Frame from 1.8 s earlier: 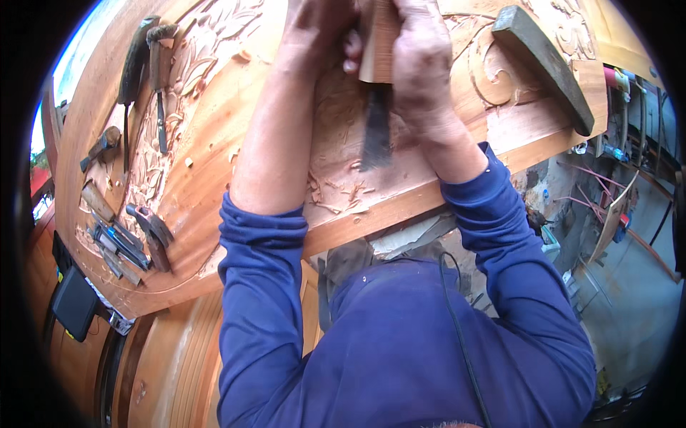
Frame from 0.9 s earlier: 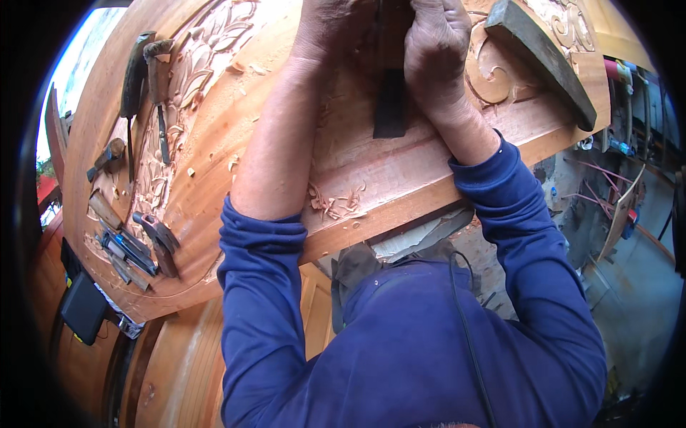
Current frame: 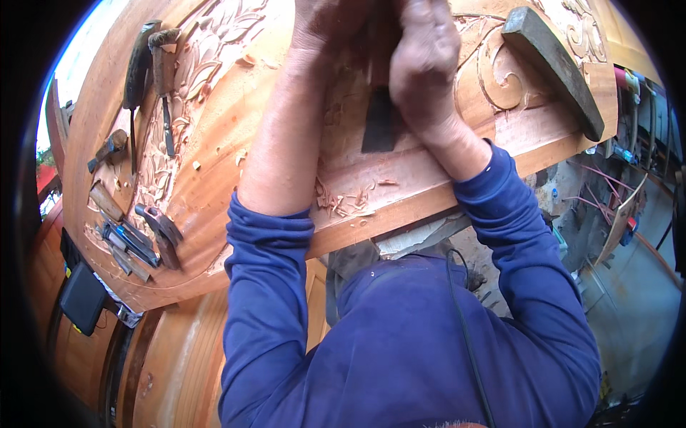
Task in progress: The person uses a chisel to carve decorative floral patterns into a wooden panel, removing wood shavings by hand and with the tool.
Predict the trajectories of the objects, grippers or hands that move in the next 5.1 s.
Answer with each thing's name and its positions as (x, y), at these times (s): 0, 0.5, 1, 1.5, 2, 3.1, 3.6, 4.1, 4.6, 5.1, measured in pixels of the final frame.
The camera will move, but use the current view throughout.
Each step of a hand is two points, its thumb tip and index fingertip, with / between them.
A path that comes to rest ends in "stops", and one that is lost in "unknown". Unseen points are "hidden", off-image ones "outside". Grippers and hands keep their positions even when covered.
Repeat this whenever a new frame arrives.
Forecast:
wide flat chisel with wooden handle: (382, 73) (423, 61) (428, 60) (408, 83) (404, 86) (435, 68) (437, 83) (479, 78) (433, 130) (410, 132)
left hand: outside outside outside outside outside outside outside (335, 238)/(330, 217) (380, 54)/outside (395, 17)/outside
right hand: outside outside outside outside (439, 4)/outside outside outside (536, 10)/outside (496, 32)/(445, 35) (436, 47)/(397, 51)

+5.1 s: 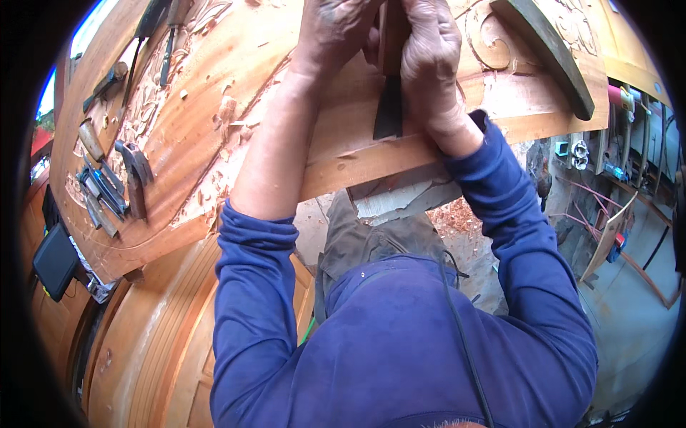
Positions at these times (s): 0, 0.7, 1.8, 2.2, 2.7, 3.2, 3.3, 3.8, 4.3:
wide flat chisel with wooden handle: (392, 64) (377, 65) (387, 66) (446, 55) (420, 67) (457, 51) (459, 50) (456, 57) (444, 63)
right hand: outside outside outside outside outside outside outside outside outside/(420, 8)

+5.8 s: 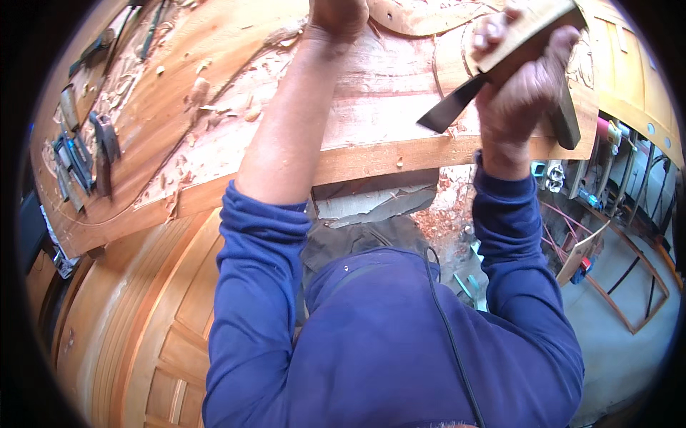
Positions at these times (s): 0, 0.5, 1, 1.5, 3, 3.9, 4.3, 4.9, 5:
wide flat chisel with wooden handle: (502, 64) (507, 167) (416, 198) (347, 204) (348, 187) (333, 194) (332, 197) (322, 161) (331, 164)
left hand: outside (280, 173)/(274, 159) (270, 158)/(257, 130) (393, 186)/(372, 180) (384, 178)/(363, 180) (377, 183)/(362, 188) (370, 175)/(354, 184) (365, 142)/(349, 151) (366, 142)/(348, 153)
right hand: (573, 51)/(516, 18) (522, 208)/(531, 173) (420, 242)/(431, 190) (359, 220)/(351, 195) (421, 297)/(417, 263) (368, 221)/(366, 199) (378, 242)/(371, 218) (400, 225)/(370, 190) (408, 231)/(389, 195)

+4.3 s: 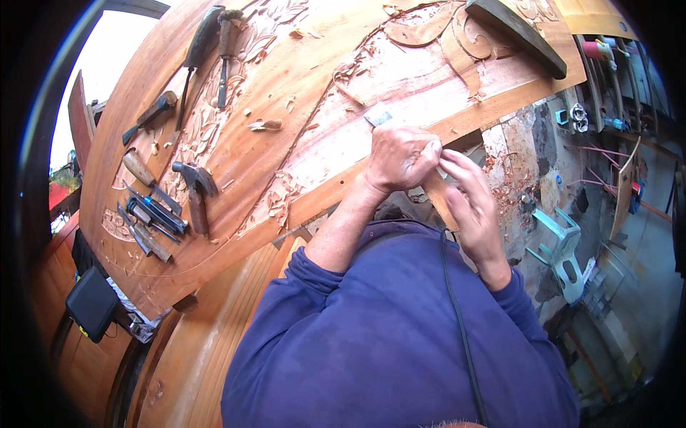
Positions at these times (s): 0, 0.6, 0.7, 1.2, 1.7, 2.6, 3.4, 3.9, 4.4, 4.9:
wide flat chisel with wooden handle: (418, 171) (404, 146) (408, 150) (425, 159) (428, 151) (409, 167) (406, 161) (470, 150) (441, 154) (445, 145)
left hand: (437, 147)/(428, 160) (426, 126)/(416, 138) (427, 126)/(416, 140) (446, 138)/(437, 149) (444, 130)/(433, 140) (430, 143)/(421, 154) (426, 138)/(413, 148) (408, 141)/(415, 109) (467, 147)/(451, 150) (467, 132)/(453, 138)
right hand: (462, 188)/(450, 175) (471, 168)/(443, 153) (478, 171)/(456, 154) (498, 210)/(484, 183) (493, 178)/(471, 160) (429, 178)/(420, 163) (425, 168)/(418, 156) (488, 176)/(481, 156) (463, 168)/(451, 152) (465, 155)/(453, 141)

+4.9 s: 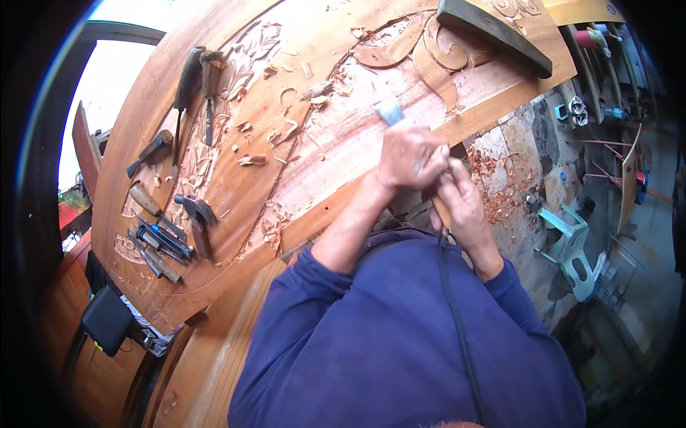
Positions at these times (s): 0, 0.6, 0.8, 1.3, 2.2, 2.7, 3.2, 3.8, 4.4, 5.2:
wide flat chisel with wooden handle: (420, 167) (416, 154) (414, 138) (408, 140) (423, 146) (410, 146) (409, 141) (405, 126) (402, 113) (389, 122)
left hand: (442, 151)/(430, 158) (439, 135)/(428, 141) (439, 124)/(424, 129) (431, 124)/(419, 129) (409, 136)/(399, 116) (426, 117)/(414, 125) (421, 111)/(405, 122) (414, 92)/(405, 102) (414, 94)/(409, 105) (397, 95)/(388, 107)
right hand: (440, 176)/(429, 162) (435, 160)/(425, 147) (434, 145)/(424, 133) (425, 146)/(419, 133) (447, 163)/(431, 143) (426, 146)/(409, 127) (423, 140)/(407, 123) (424, 127)/(412, 109) (460, 122)/(436, 119) (442, 114)/(414, 116)

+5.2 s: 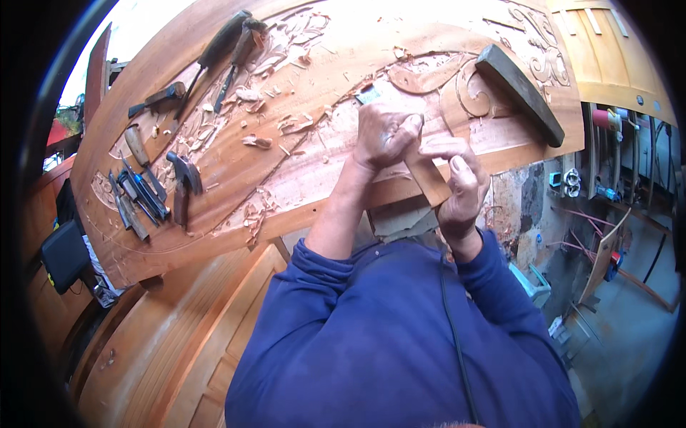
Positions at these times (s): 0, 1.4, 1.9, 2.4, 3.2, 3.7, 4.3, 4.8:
wide flat chisel with wooden handle: (405, 147) (413, 169) (409, 145) (417, 122) (418, 140) (421, 134) (413, 123) (408, 154)
left hand: (420, 125)/(407, 132) (442, 164)/(435, 159) (434, 129)/(418, 136) (435, 118)/(427, 121) (438, 124)/(428, 131) (439, 121)/(430, 128) (434, 108)/(427, 117) (438, 143)/(422, 148)
right hand: (457, 156)/(431, 149) (428, 191)/(423, 168) (424, 158)/(418, 134) (434, 143)/(430, 112) (460, 154)/(452, 132) (481, 172)/(456, 157) (441, 136)/(444, 116) (424, 173)/(420, 151)

